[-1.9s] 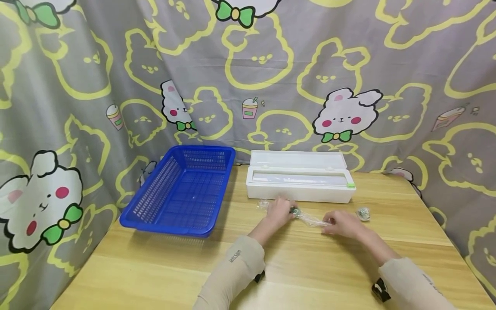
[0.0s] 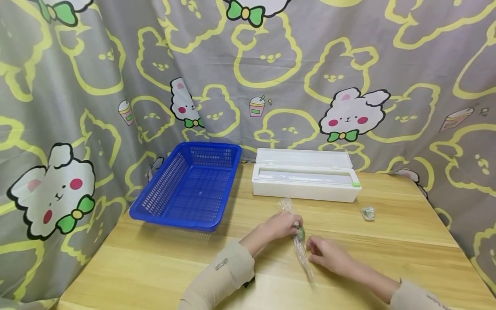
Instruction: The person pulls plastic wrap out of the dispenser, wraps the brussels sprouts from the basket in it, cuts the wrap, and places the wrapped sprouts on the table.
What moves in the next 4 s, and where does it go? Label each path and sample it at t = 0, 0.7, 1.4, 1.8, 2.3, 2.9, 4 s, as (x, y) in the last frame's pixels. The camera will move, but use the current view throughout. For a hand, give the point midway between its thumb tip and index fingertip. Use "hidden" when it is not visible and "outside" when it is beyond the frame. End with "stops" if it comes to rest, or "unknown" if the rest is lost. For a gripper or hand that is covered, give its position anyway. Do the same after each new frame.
right hand: (309, 255) (299, 262) (303, 238) (304, 235) (301, 233) (302, 231) (304, 230)

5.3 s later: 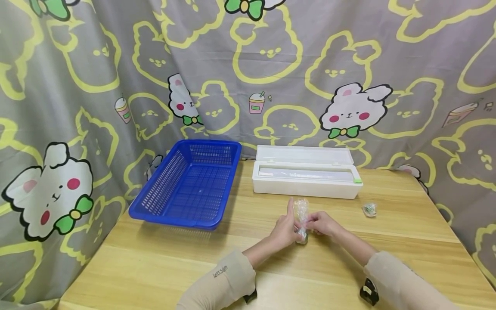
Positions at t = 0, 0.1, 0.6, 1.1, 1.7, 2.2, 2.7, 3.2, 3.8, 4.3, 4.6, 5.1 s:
left hand: (299, 219) (299, 220) (298, 225) (304, 231) (304, 236) (303, 240) (300, 232) (304, 234) (307, 240) (306, 235) (306, 237) (305, 242)
right hand: (306, 228) (305, 228) (306, 228) (305, 229) (308, 233) (309, 231) (308, 232) (305, 236) (305, 239) stops

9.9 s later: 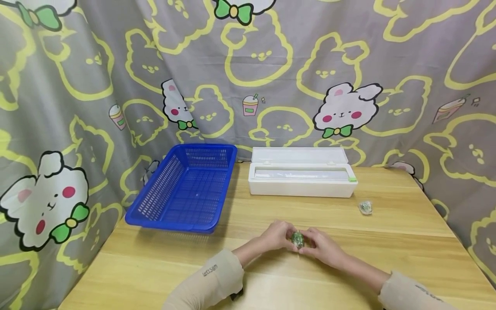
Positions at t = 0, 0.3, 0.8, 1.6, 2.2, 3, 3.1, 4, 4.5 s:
brussels sprout in clear plastic wrap: (298, 240) (297, 240) (299, 241) (303, 240) (345, 235) (373, 220) (373, 220) (374, 221) (364, 222)
left hand: (299, 245) (299, 245) (299, 240) (286, 230) (272, 225) (265, 226) (265, 225) stops
right hand: (300, 244) (299, 245) (299, 246) (304, 245) (344, 239) (375, 222) stops

